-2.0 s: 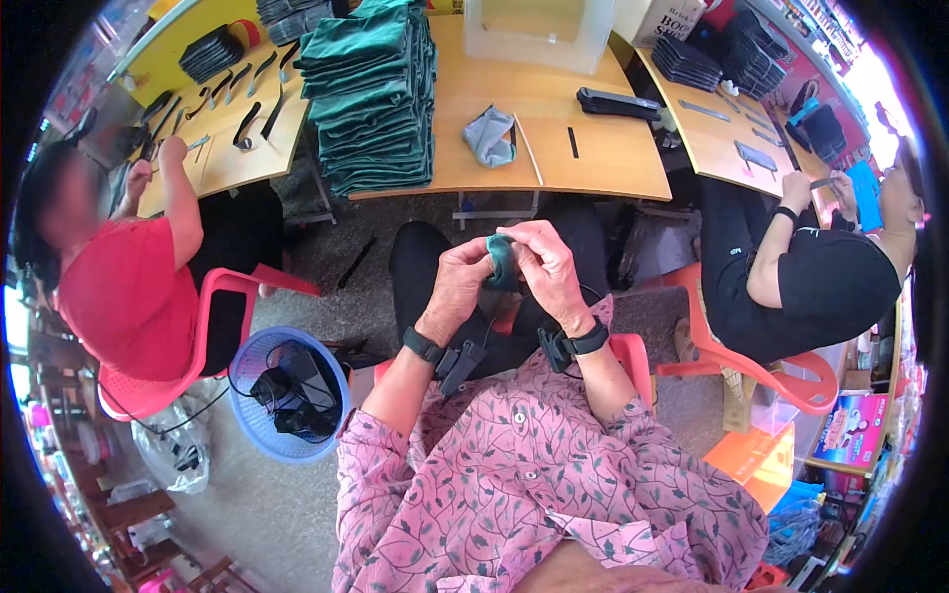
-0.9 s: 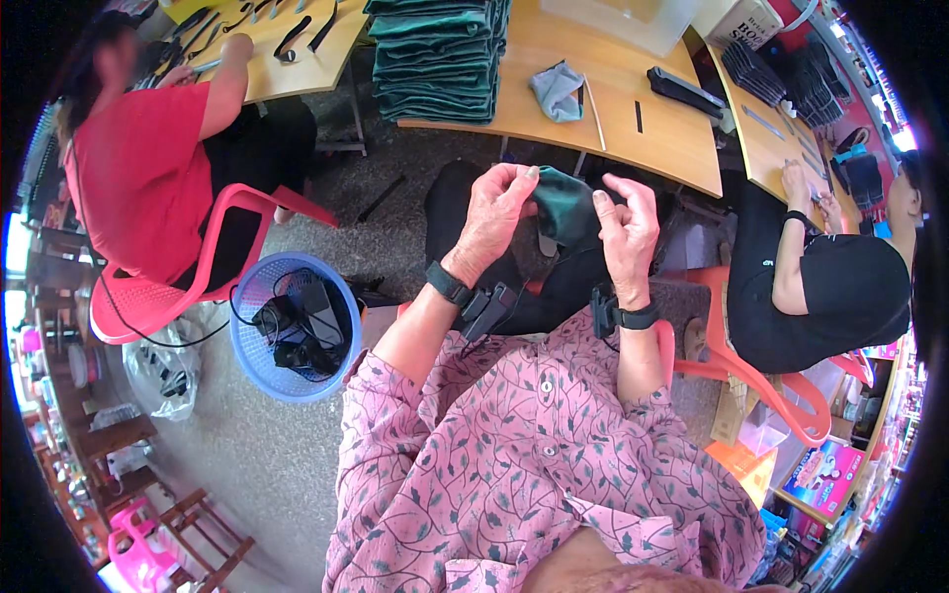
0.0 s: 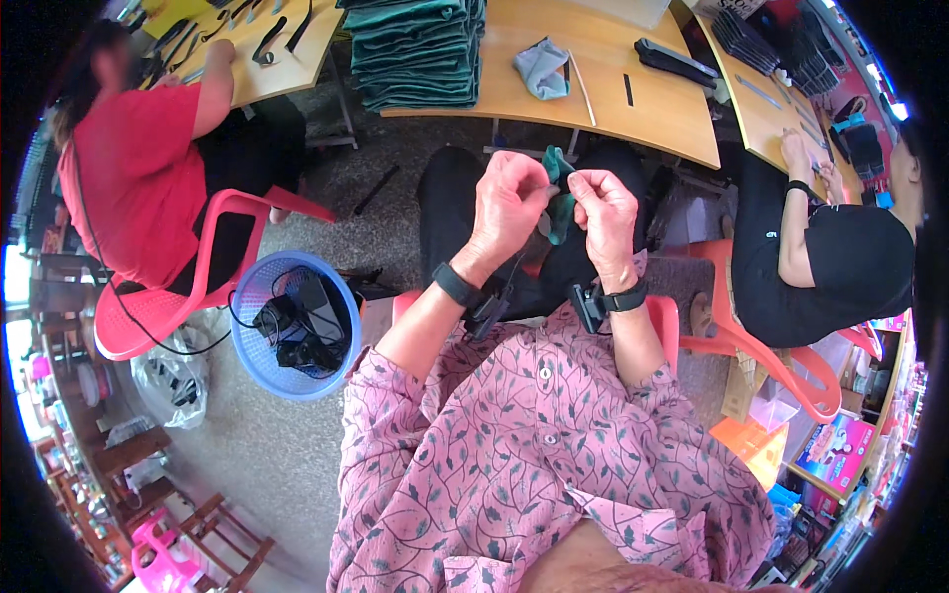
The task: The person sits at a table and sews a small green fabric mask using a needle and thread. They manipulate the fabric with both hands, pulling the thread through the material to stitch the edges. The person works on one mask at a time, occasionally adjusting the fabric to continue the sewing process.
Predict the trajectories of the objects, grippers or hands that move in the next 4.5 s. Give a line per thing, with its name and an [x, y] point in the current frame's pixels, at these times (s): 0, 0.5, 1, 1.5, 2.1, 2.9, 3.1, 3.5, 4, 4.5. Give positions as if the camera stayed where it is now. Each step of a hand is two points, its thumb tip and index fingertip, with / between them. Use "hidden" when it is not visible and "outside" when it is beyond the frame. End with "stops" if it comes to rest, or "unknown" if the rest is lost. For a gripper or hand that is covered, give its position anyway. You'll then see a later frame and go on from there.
green fabric piece: [558, 196] [552, 172] [557, 191] [544, 174] [557, 164] [551, 170] [587, 183] [543, 170] [524, 169] [515, 169]
left hand: [550, 191]/[545, 181] [554, 193]/[550, 184] [555, 192]/[554, 188] [523, 162]/[531, 158] [506, 152]/[511, 152] [482, 159]/[476, 148] [491, 163]/[486, 142] [551, 193]/[553, 152] [516, 159]/[525, 159] [493, 146]/[510, 144]
right hand: [574, 178]/[574, 181] [567, 180]/[567, 179] [577, 179]/[577, 167] [598, 166]/[593, 155] [597, 168]/[593, 162] [612, 165]/[613, 149] [614, 164]/[612, 147] [577, 168]/[571, 141] [597, 119]/[595, 105] [600, 123]/[606, 111]

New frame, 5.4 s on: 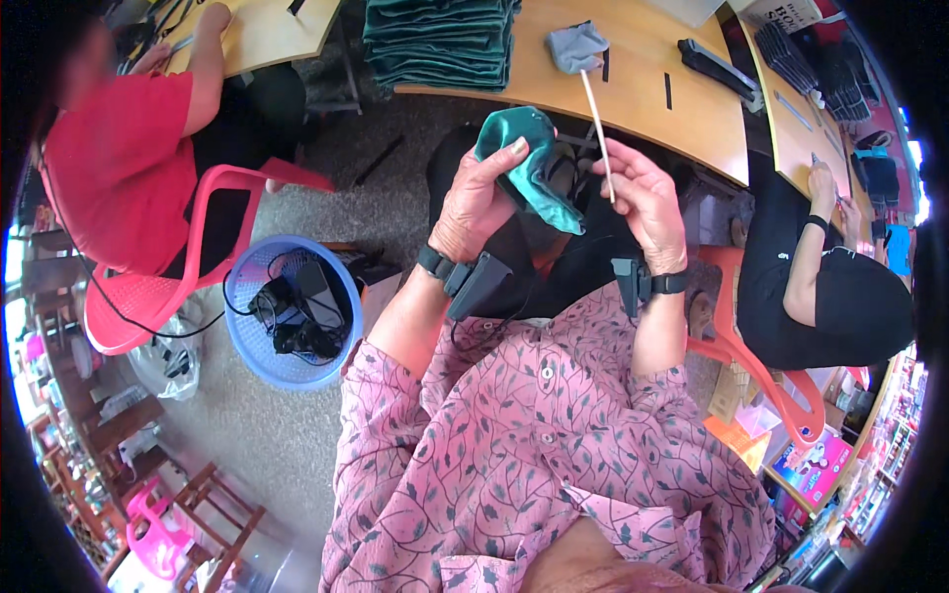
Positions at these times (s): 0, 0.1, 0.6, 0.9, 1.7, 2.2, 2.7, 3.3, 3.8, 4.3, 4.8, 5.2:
green fabric piece: [531, 166] [531, 167] [534, 182] [509, 162] [516, 157] [530, 172] [571, 170] [573, 190] [550, 177] [555, 178] [527, 154] [525, 151]
thin wooden stick: [599, 135] [570, 159] [561, 226] [573, 165] [565, 210] [573, 191] [629, 165] [633, 180] [620, 186] [630, 178] [599, 178] [596, 185]
left hand: [524, 141]/[532, 121] [523, 140]/[534, 120] [532, 150]/[541, 140] [499, 125]/[532, 128] [510, 119]/[521, 127] [522, 127]/[538, 130] [506, 118]/[571, 121] [588, 190]/[591, 158] [568, 179]/[562, 145] [577, 181]/[569, 137] [555, 163]/[535, 116] [551, 160]/[531, 113]
right hand: [615, 179]/[605, 144] [595, 204]/[579, 173] [562, 213]/[551, 209] [593, 192]/[577, 189] [600, 226]/[593, 225] [603, 217]/[599, 213] [615, 188]/[611, 193] [598, 202]/[600, 190] [590, 210]/[588, 210] [599, 201]/[598, 211] [613, 209]/[607, 183] [615, 213]/[609, 193]

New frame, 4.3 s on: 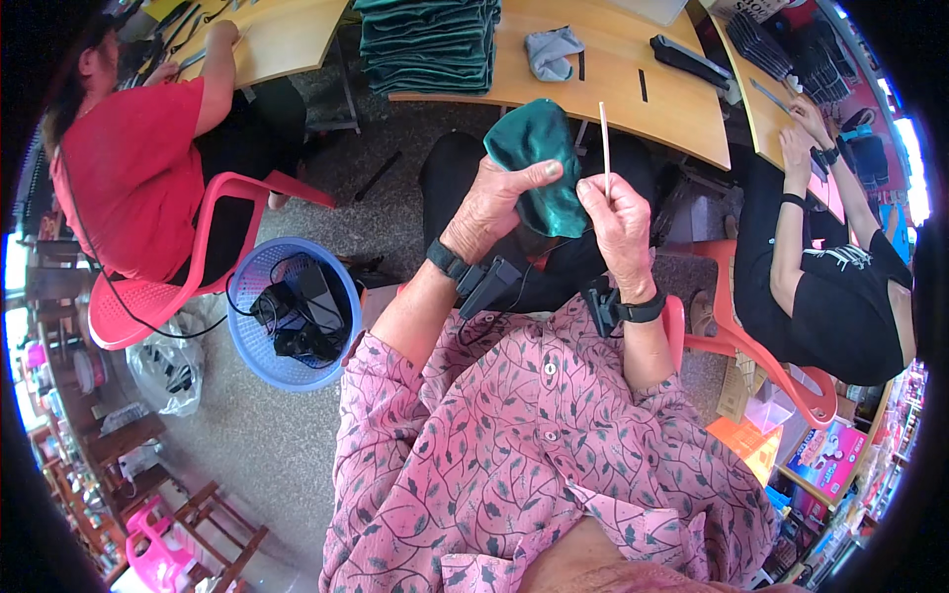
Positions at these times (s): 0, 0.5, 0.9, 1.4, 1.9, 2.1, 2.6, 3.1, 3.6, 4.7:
green fabric piece: [538, 166] [511, 147] [509, 144] [516, 147] [522, 148] [522, 151] [534, 155] [528, 150] [549, 164] [578, 167]
thin wooden stick: [607, 156] [576, 156] [576, 165] [577, 175] [585, 172] [580, 180] [576, 180] [587, 181] [590, 187] hidden
left hand: [558, 166]/[549, 129] [537, 152]/[516, 112] [534, 150]/[513, 109] [541, 155]/[524, 115] [542, 156]/[537, 123] [540, 156]/[533, 123] [553, 164]/[548, 130] [542, 156]/[539, 124] [558, 163]/[559, 130] [562, 151]/[579, 140]
right hand: [582, 185]/[582, 196] [595, 188]/[587, 166] [598, 195]/[591, 176] [597, 198]/[594, 179] [602, 195]/[598, 176] [600, 199]/[596, 181] [593, 198]/[589, 180] [602, 195]/[600, 182] [599, 191]/[601, 184] [605, 187]/[602, 179]

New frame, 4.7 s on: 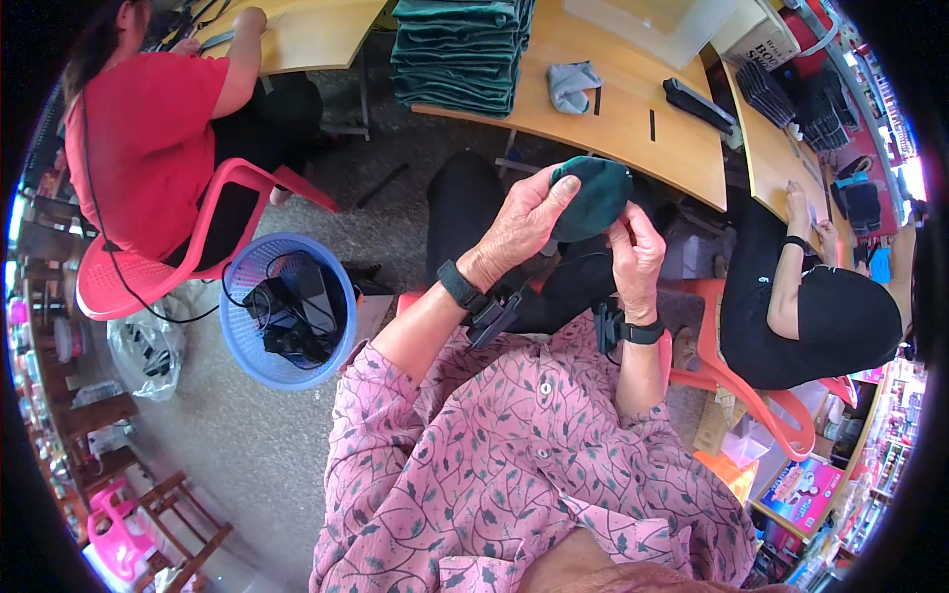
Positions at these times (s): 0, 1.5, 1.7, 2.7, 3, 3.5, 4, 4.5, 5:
green fabric piece: [589, 197] [591, 201] [592, 200] [587, 198] [584, 193] [573, 208] [569, 207] [573, 206] [575, 212]
left hand: [577, 180]/[592, 171] [572, 174]/[590, 179] [571, 176]/[588, 183] [559, 176]/[565, 170] [558, 181]/[561, 167] [564, 182]/[567, 175] [562, 183]/[566, 174] [561, 180]/[565, 172] [572, 185]/[577, 172]
right hand: [610, 219]/[608, 211] [613, 221]/[612, 227] [616, 220]/[614, 222] [631, 218]/[626, 210] [625, 219]/[622, 213] [612, 222]/[612, 215] stops

